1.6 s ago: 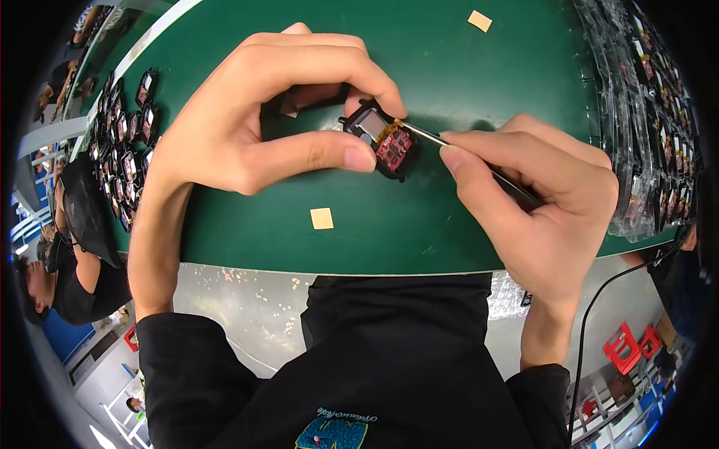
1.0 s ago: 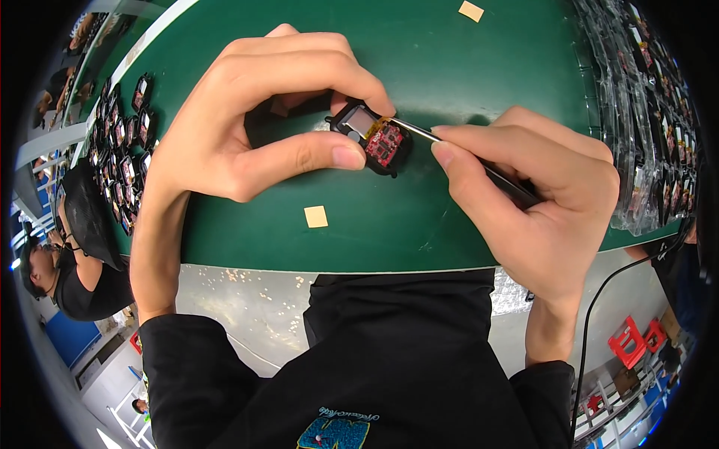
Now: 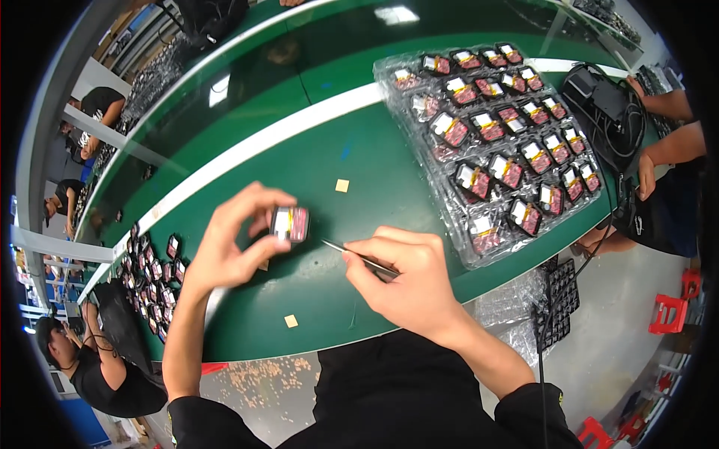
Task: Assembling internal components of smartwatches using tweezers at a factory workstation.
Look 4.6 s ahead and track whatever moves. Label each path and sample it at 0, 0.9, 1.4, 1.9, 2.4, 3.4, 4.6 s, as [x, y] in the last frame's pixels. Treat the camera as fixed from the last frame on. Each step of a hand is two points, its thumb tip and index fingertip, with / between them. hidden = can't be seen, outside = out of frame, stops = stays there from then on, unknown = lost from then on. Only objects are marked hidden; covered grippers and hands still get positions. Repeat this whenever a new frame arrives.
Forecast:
open smartwatch case with red board: [290, 223] [416, 66] stops
open smartwatch case with red board: hidden hidden [251, 217] [293, 241] [313, 272] [305, 276] [307, 272]
left hand: [290, 245]/[292, 201] [164, 159]/[161, 151] [260, 235]/[257, 181] [295, 268]/[283, 228] [309, 300]/[309, 253] [301, 306]/[303, 256] [303, 296]/[303, 255]
right hand: [352, 253]/[348, 244] [350, 254]/[348, 245] [354, 254]/[353, 244] [355, 257]/[352, 246] [353, 268]/[345, 260] [356, 272]/[343, 263] [357, 259]/[348, 251]

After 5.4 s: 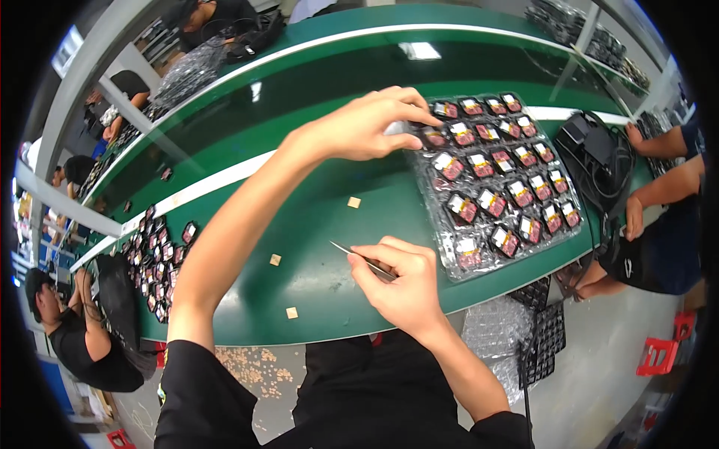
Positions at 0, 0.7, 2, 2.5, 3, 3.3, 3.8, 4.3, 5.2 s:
metal tweezers: [364, 260] [375, 263] [375, 268] [374, 267] [373, 270] [373, 269] [370, 269] [371, 270] [368, 276]
open smartwatch case with red board: [190, 232] [217, 222] [330, 263] [330, 263] [329, 266] [330, 262] [327, 262] [323, 266] [322, 269]
left hand: [413, 145]/[436, 123] [225, 231]/[218, 210] [324, 290]/[333, 246] [323, 295]/[333, 246] [320, 297]/[333, 246] [323, 297]/[332, 244] [322, 295]/[328, 247] [315, 296]/[327, 251] [316, 297]/[326, 258]
right hand: [355, 258]/[352, 249] [366, 260]/[365, 251] [370, 267]/[367, 259] [369, 267]/[364, 259] [367, 269]/[363, 263] [371, 269]/[366, 260] [370, 270]/[361, 255] [370, 273]/[362, 262] [365, 277]/[357, 267]

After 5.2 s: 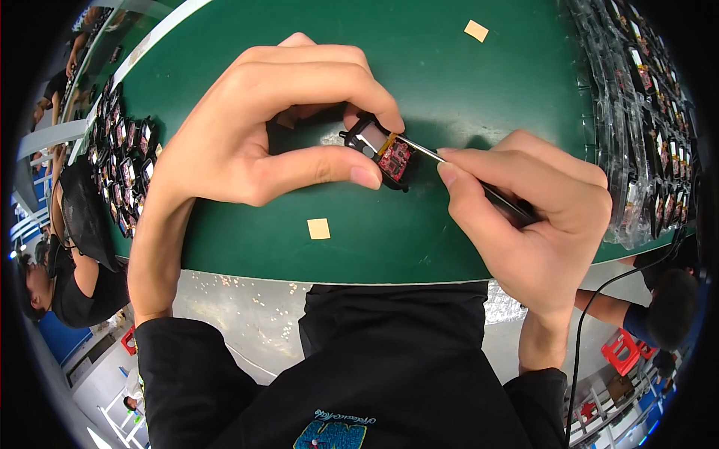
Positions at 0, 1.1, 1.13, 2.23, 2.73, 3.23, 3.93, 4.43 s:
metal tweezers: [466, 177] [453, 147] [449, 147] [480, 156] [485, 156] [469, 160] [471, 155] [461, 157]
open smartwatch case with red board: [381, 150] [641, 210] [636, 208] [645, 213] stops
open smartwatch case with red board: hidden hidden hidden outside [256, 32] [269, 136] [210, 175] [221, 176]
left hand: [355, 203]/[383, 124] [609, 203]/[643, 180] [606, 199]/[639, 181] [295, 0]/outside [329, 105]/[326, 28] [366, 173]/[391, 101] [379, 168]/[392, 100] [362, 170]/[386, 102]
right hand: [458, 176]/[451, 156] [441, 149]/[440, 124] [437, 151]/[435, 125] [469, 143]/[467, 129] [472, 146]/[476, 131] [460, 156]/[461, 140] [458, 151]/[458, 128] [447, 150]/[445, 130]

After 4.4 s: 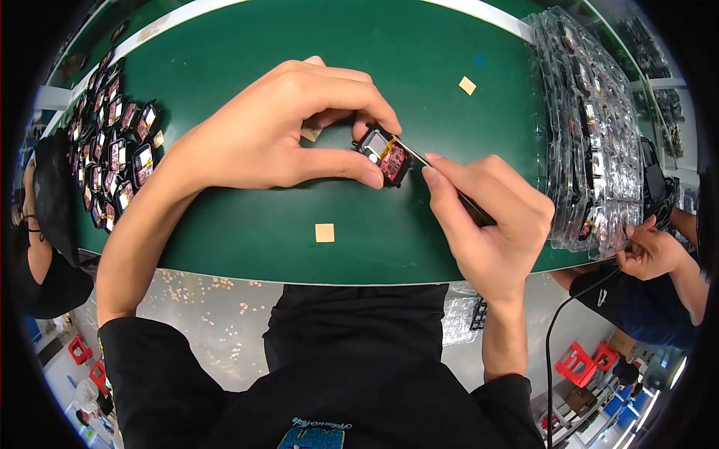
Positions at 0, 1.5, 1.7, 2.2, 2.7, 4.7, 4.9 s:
metal tweezers: [445, 182] [440, 186] [440, 187] [439, 190] [454, 186] [461, 179] [460, 179]
open smartwatch case with red board: [383, 155] [385, 159] [385, 159] [382, 159] [379, 158] [626, 146] [626, 146]
left hand: [362, 186]/[392, 133] [341, 197]/[378, 141] [342, 199]/[378, 141] [341, 198]/[376, 140] [339, 193]/[379, 137] [348, 143]/[411, 67] [360, 144]/[395, 57]
right hand: [433, 176]/[436, 160] [431, 185]/[429, 168] [430, 185]/[427, 168] [431, 185]/[428, 170] [445, 181]/[448, 170] [451, 169]/[453, 159] [450, 170]/[455, 160]

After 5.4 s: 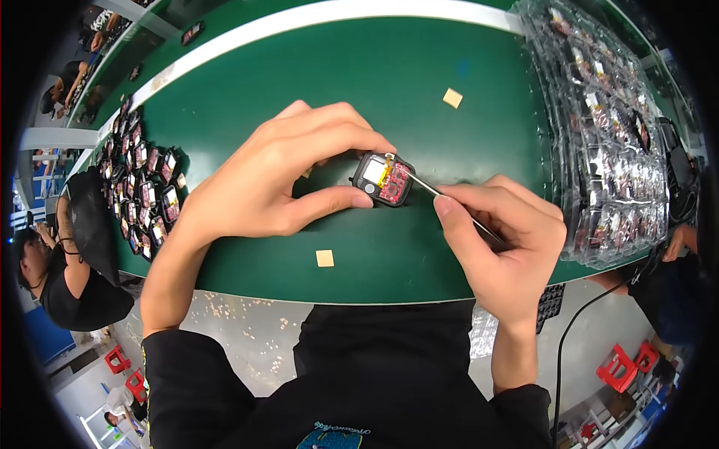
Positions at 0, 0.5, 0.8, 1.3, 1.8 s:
left hand: [351, 203]/[382, 151] [353, 216]/[385, 156] [352, 213]/[388, 152] [349, 207]/[385, 155] [338, 211]/[378, 163]

